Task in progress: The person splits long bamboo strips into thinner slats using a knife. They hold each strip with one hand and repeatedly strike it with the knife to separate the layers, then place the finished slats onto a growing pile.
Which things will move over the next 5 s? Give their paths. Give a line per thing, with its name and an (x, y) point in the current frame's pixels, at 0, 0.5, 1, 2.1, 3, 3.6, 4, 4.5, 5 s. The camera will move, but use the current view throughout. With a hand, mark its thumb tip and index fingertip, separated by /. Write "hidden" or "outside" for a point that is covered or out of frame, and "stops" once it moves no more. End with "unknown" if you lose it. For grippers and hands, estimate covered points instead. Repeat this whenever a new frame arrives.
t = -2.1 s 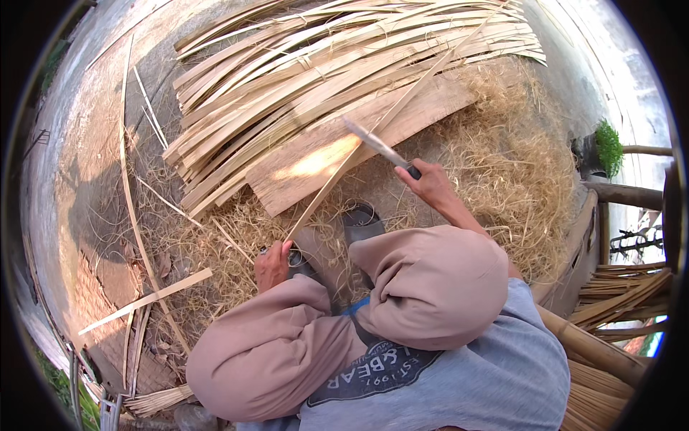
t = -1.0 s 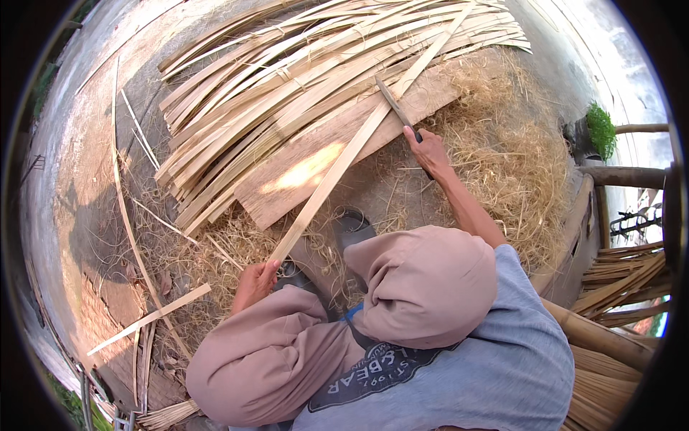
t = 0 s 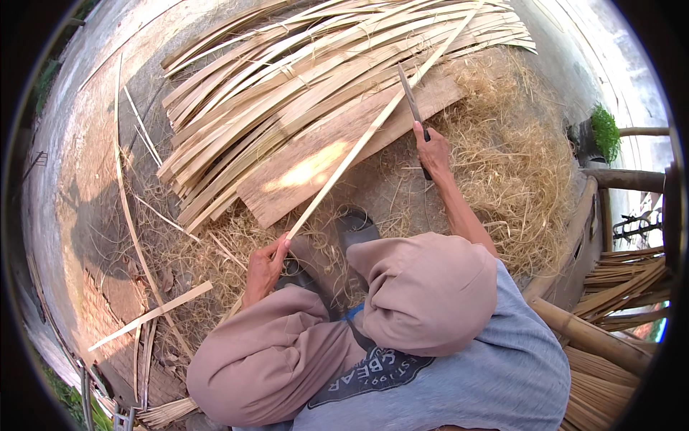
black-handled knife: (416, 116) (426, 108) (333, 193) (405, 119) (354, 150) (400, 126) (445, 104) (363, 176) (421, 116)
long flat bamboo strip: (339, 172) (340, 163) (336, 173) (336, 175) (328, 175) (331, 176) (322, 197) (327, 191) (320, 196)
left hand: (286, 241)/(286, 235) (272, 250)/(275, 251) (268, 257)/(276, 263) (265, 284)/(261, 299) (271, 259)/(265, 266) (259, 280)/(252, 288) (249, 305)/(240, 298) (279, 263)/(275, 253) (246, 296)/(241, 286)
right hand: (409, 131)/(420, 150) (424, 116)/(434, 137) (358, 204)/(379, 200) (401, 138)/(415, 157) (366, 169)/(384, 179) (405, 143)/(424, 159) (434, 110)/(444, 131) (380, 195)/(395, 196) (426, 130)/(441, 147)

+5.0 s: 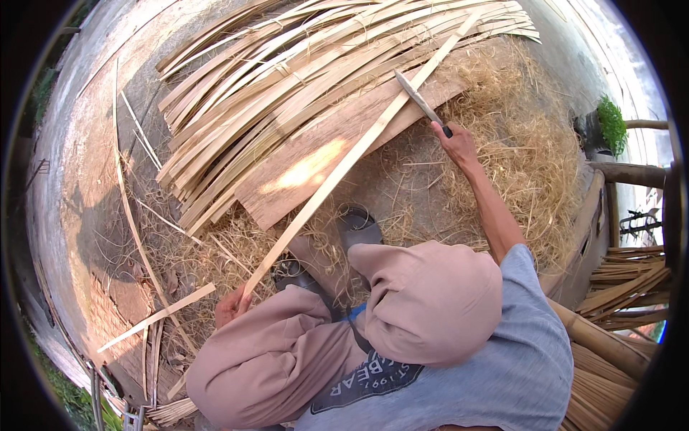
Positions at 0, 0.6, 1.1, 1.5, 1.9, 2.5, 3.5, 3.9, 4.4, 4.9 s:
black-handled knife: (426, 109) (466, 103) (443, 103) (363, 165) (340, 216) (315, 232) (349, 185) (355, 167) (446, 104) (382, 139)
long flat bamboo strip: (323, 192) (321, 195) (320, 184) (315, 191) (322, 192) (313, 205) (328, 183) (326, 191) (324, 195) (277, 214)
left hand: (248, 295)/(244, 284) (236, 298)/(227, 283) (277, 249)/(269, 256) (262, 263)/(263, 259) (265, 265)/(269, 238) (284, 254)/(271, 235) (279, 253)/(275, 242) (285, 254)/(270, 257) (284, 257)/(268, 253) (270, 256)/(277, 252)
right hand: (433, 124)/(448, 141) (453, 110)/(460, 134) (440, 110)/(453, 133) (382, 182)/(405, 187) (365, 226)/(385, 217) (342, 237)/(364, 232) (382, 184)/(401, 190) (372, 185)/(392, 190) (446, 114)/(461, 134) (387, 155)/(404, 173)

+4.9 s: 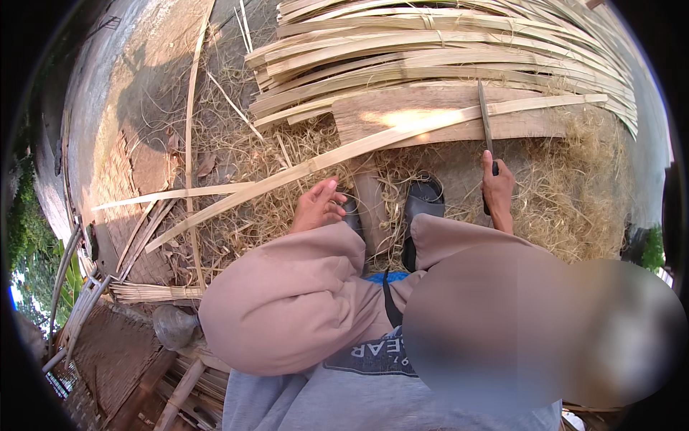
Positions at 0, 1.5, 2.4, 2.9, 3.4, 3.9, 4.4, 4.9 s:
black-handled knife: (488, 136) (484, 136) (547, 139) (479, 129) (425, 161) (431, 147) (451, 147) (530, 129)
long flat bamboo strip: (361, 148) (393, 136) (403, 152) (391, 154) (378, 162) (384, 152) (377, 155) (379, 163)
left hand: (333, 183)/(339, 183) (353, 150)/(348, 127) (310, 199)/(306, 184) (358, 176)/(344, 180) (338, 188)/(331, 190) (342, 178)/(330, 186) (304, 200)/(290, 207) (306, 207)/(302, 183)
right hand: (486, 152)/(489, 176) (482, 151)/(481, 177) (545, 142)/(539, 166) (477, 152)/(483, 174) (440, 186)/(461, 191) (440, 173)/(454, 188) (467, 171)/(484, 177) (528, 137)/(524, 162)

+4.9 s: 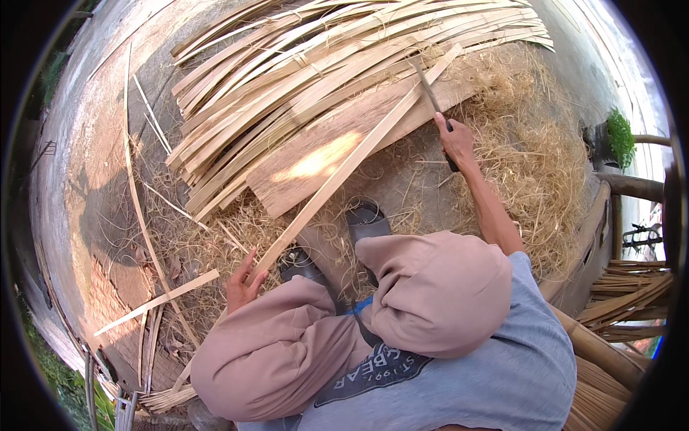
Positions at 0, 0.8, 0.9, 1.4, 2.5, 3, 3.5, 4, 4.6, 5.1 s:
black-handled knife: (435, 106) (367, 151) (418, 102) (344, 182) (381, 146) (414, 110) (439, 117) (408, 126) (430, 107) (462, 93)
long flat bamboo strip: (312, 208) (305, 202) (304, 204) (303, 219) (299, 218) (284, 240) (283, 233) (285, 234) (296, 223) (293, 228)
left hand: (266, 274)/(254, 255) (275, 248)/(275, 235) (276, 244)/(277, 233) (282, 240)/(284, 254) (263, 266)/(265, 289) (232, 287)/(235, 293) (267, 239)/(266, 262) (280, 241)/(275, 235) (293, 227)/(292, 221) (293, 230)/(293, 235)
right hand: (437, 114)/(445, 139) (387, 170)/(406, 175) (433, 125)/(444, 141) (368, 192)/(389, 195) (413, 143)/(430, 159) (419, 120)/(432, 143) (424, 136)/(437, 156) (413, 138)/(425, 157) (413, 121)/(426, 141) (453, 101)/(460, 125)

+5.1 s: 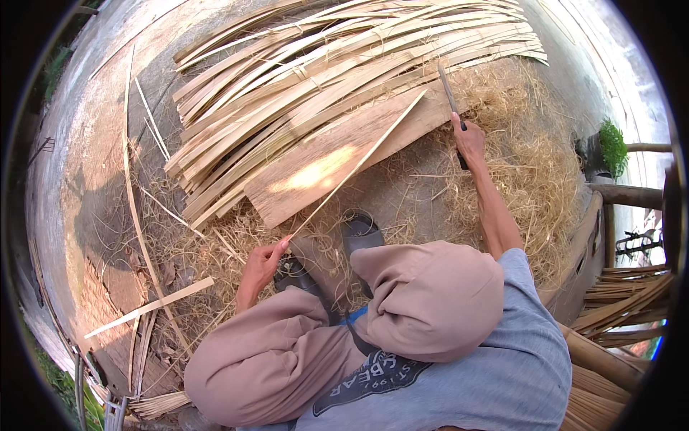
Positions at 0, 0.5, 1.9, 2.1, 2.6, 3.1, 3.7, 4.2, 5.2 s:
black-handled knife: (453, 108) (433, 116) (469, 124) (361, 180) (390, 137) (378, 142) (446, 108) (447, 108) (433, 128)
long flat bamboo strip: (287, 240) (279, 249) (278, 243) (278, 247) (282, 243) (276, 253) (277, 240) (260, 258) (208, 296)
left hand: (287, 243)/(287, 247) (284, 255)/(276, 257) (279, 245)/(269, 253) (282, 248)/(272, 252) (284, 251)/(277, 256) (257, 286)/(251, 291) (273, 252)/(264, 260) (208, 327)/(209, 334) (213, 307)/(234, 309)
right hand: (444, 116)/(450, 140) (429, 128)/(438, 151) (457, 124)/(461, 149) (393, 182)/(414, 191) (408, 149)/(427, 162) (381, 155)/(399, 170) (436, 116)/(449, 139) (447, 112)/(459, 129) (291, 248)/(306, 236)

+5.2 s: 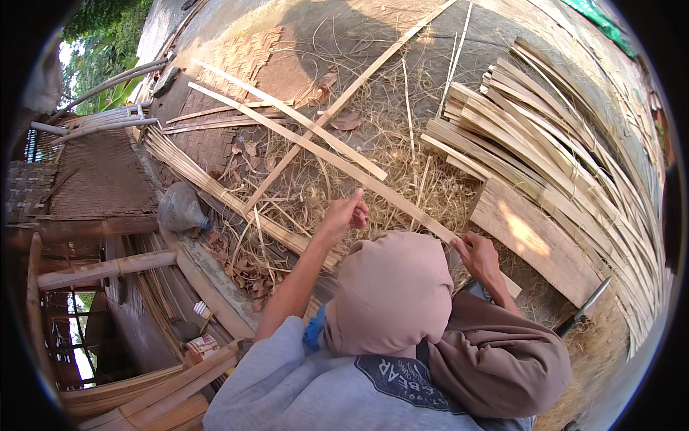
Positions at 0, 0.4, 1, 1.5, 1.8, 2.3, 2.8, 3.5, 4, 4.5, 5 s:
black-handled knife: (584, 308) (584, 308) (584, 308) (584, 308) (584, 308) (584, 308) (584, 308) (584, 308) (581, 313) (582, 305) (549, 382)
long flat bamboo strip: (361, 176) (371, 169) (381, 187) (377, 193) (376, 155) (330, 142) (302, 129) (291, 119) (377, 137) stops
left hand: (356, 187)/(363, 208) (327, 169)/(336, 175) (320, 135)/(307, 135) (260, 142)/(280, 142) (374, 204)/(398, 209) (362, 166)/(369, 166) (349, 161)/(348, 159) (332, 146)/(329, 145) (464, 117)/(462, 115) (464, 150)/(464, 133) (540, 130)/(534, 116)
right hand: (454, 242)/(466, 249) (490, 254)/(500, 255) (516, 308)/(525, 309) (512, 298)/(520, 307) (508, 259)/(505, 277) (472, 222)/(469, 216) (490, 236)/(482, 237) (497, 245)/(489, 245) (562, 328)/(566, 333) (556, 316)/(557, 329) (553, 378)/(543, 375)

